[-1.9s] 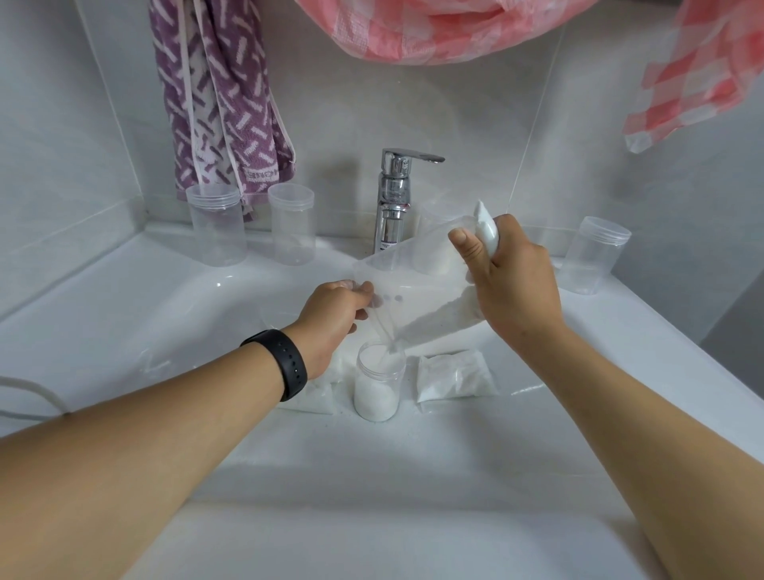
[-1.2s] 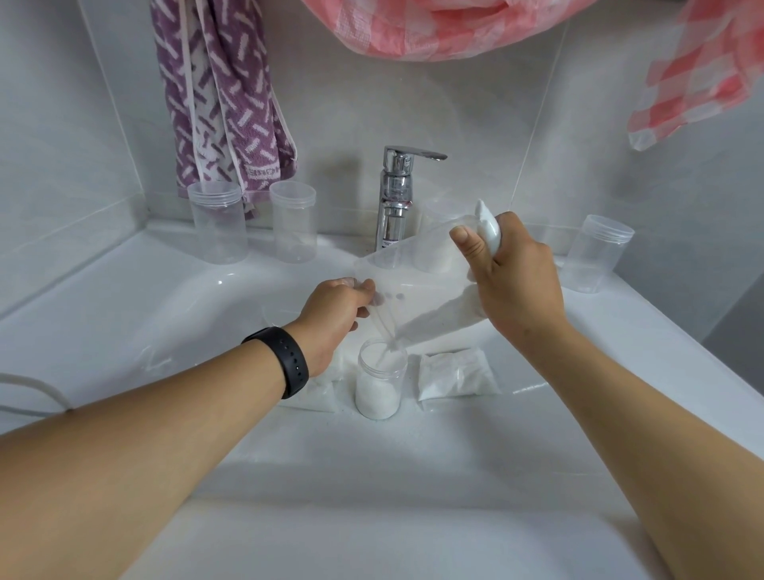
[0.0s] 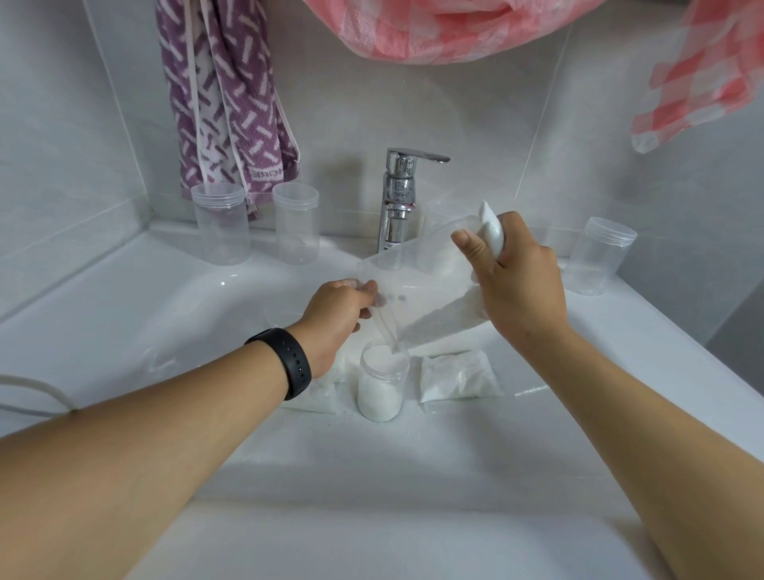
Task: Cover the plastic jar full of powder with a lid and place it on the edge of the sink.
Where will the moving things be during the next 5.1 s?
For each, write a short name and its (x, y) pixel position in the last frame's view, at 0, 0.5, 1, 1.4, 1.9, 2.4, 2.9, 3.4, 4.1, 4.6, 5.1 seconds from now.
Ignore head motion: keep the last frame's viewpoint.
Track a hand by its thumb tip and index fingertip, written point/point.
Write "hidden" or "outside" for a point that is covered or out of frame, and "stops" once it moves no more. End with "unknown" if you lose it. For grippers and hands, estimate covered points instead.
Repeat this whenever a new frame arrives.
left hand: (376, 285)/(384, 300) (375, 285)/(384, 300) (379, 290)/(383, 300) (378, 289)/(384, 302) (375, 292)/(378, 298) (372, 300)/(376, 297) (369, 300)/(375, 300) (371, 302)/(374, 299) (369, 298)/(374, 298) (368, 292)/(373, 302) (367, 301)/(374, 299)

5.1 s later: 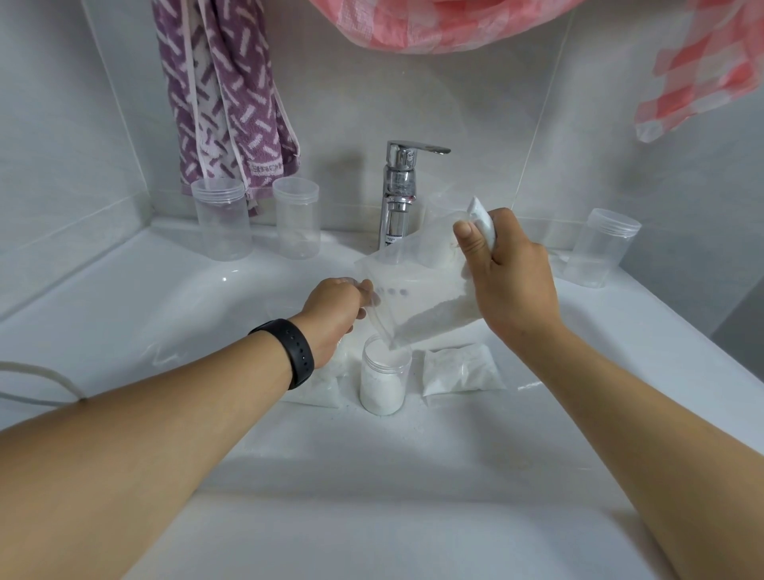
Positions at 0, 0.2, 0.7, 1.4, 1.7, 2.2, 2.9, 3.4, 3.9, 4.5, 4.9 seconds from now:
right hand: (460, 219)/(476, 244) (463, 217)/(476, 243) (465, 217)/(476, 247) (469, 217)/(482, 251) (469, 216)/(485, 252) (470, 214)/(484, 250) (472, 212)/(487, 251) (478, 214)/(481, 251) stops

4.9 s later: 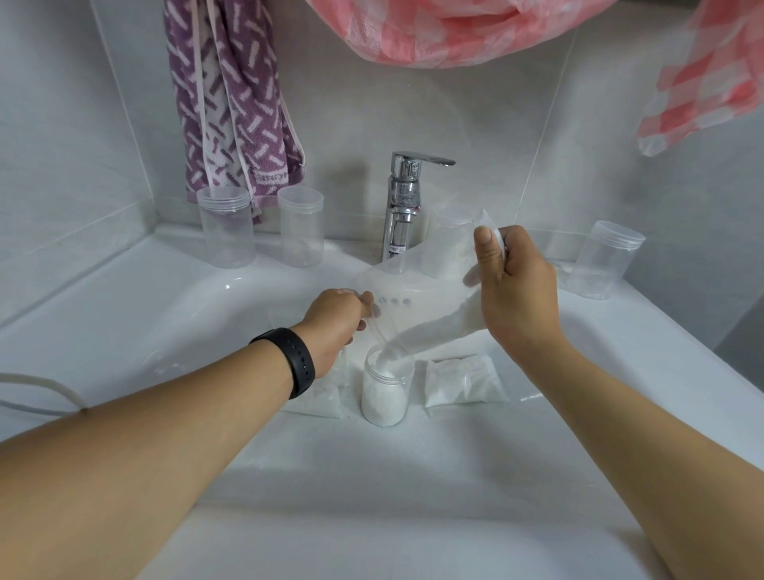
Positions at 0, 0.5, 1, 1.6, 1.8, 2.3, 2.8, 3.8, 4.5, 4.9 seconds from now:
clear plastic zip bag: (432, 293) (434, 292) (435, 292) (436, 291) (436, 291) (436, 291) (434, 292) (428, 303) (429, 310) (434, 295)
right hand: (484, 225)/(481, 255) (495, 225)/(481, 255) (498, 224)/(480, 256) (517, 222)/(486, 253) (521, 221)/(486, 250) (522, 226)/(492, 249) (508, 230)/(486, 256) (466, 249)/(491, 285) (485, 272)/(508, 311) (482, 266)/(509, 300)

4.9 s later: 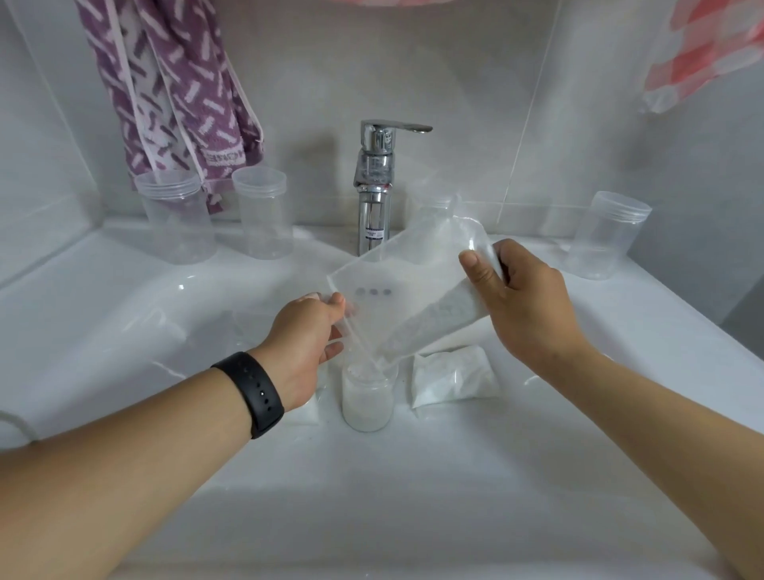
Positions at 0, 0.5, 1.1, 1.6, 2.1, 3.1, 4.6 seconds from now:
clear plastic zip bag: (415, 285) (416, 283) (415, 278) (414, 274) (412, 271) (409, 267) (410, 264)
right hand: (468, 249)/(501, 287) (474, 243)/(487, 278) (472, 240)/(486, 264) (477, 235)/(487, 255) (481, 233)/(487, 246) (486, 240)/(483, 239) (500, 237)/(489, 222)

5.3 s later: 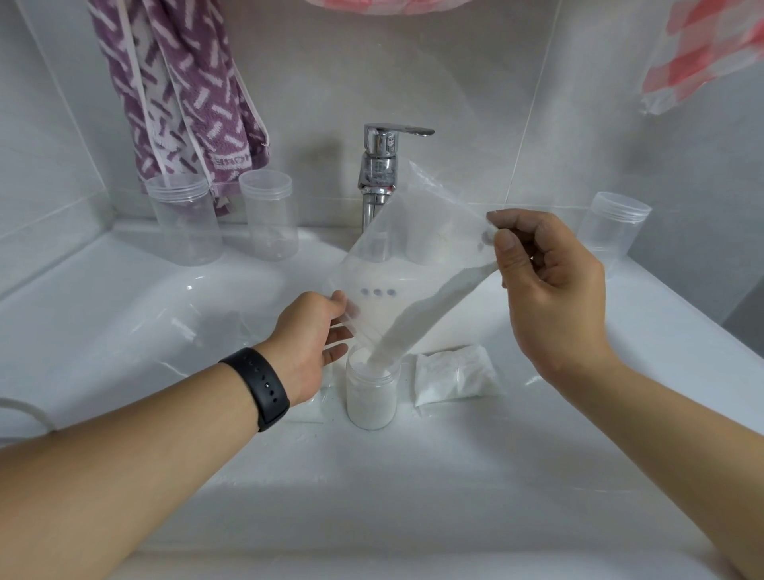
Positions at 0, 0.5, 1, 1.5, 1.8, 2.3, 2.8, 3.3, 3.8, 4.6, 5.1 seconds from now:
clear plastic zip bag: (413, 261) (413, 259) (414, 257) (409, 257) (403, 255) (398, 258) (402, 256) (410, 261) (411, 287) (447, 306) (438, 297)
left hand: (338, 301)/(355, 311) (339, 301)/(357, 310) (339, 302)/(357, 309) (337, 309)/(350, 307) (331, 310)/(346, 309) (333, 317)/(346, 314) (333, 317)/(345, 312) (333, 305)/(349, 304) (366, 270)/(371, 258) (429, 320)/(428, 306) (397, 290)/(410, 308)
right hand: (504, 236)/(494, 220) (513, 237)/(497, 219) (522, 245)/(503, 216) (520, 250)/(515, 217) (498, 240)/(506, 213) (491, 243)/(505, 208) (499, 250)/(518, 206) (513, 250)/(507, 222) (436, 338)/(433, 228) (457, 271)/(444, 277) (460, 278)/(465, 269)

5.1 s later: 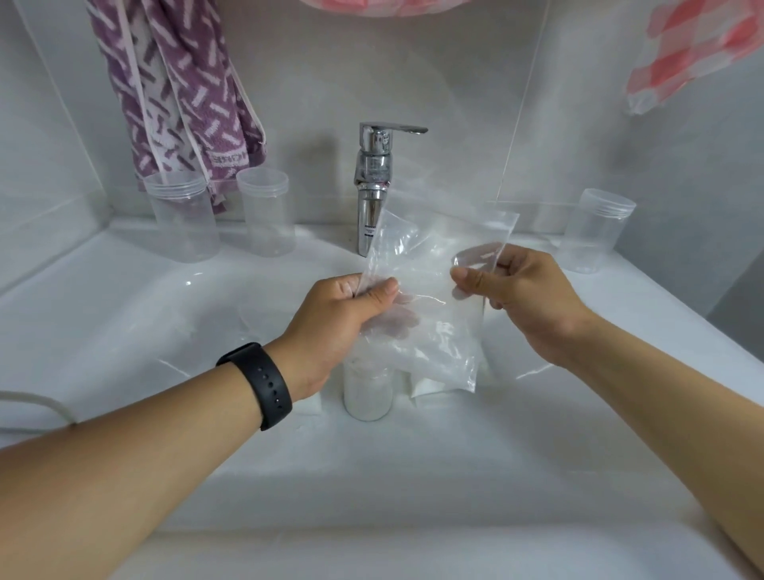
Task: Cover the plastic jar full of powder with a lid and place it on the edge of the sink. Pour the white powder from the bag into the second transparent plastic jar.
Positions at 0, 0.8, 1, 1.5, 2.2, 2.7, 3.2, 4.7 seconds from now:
clear plastic zip bag: (432, 289) (422, 271) (434, 300) (457, 335) hidden outside outside hidden
left hand: (393, 283)/(405, 300) (381, 280)/(398, 270) (378, 288)/(396, 278) (390, 280)/(408, 305) outside outside outside outside
right hand: (453, 271)/(457, 263) (468, 275)/(453, 260) (473, 281)/(466, 274) (462, 296)/(456, 276) outside outside outside outside

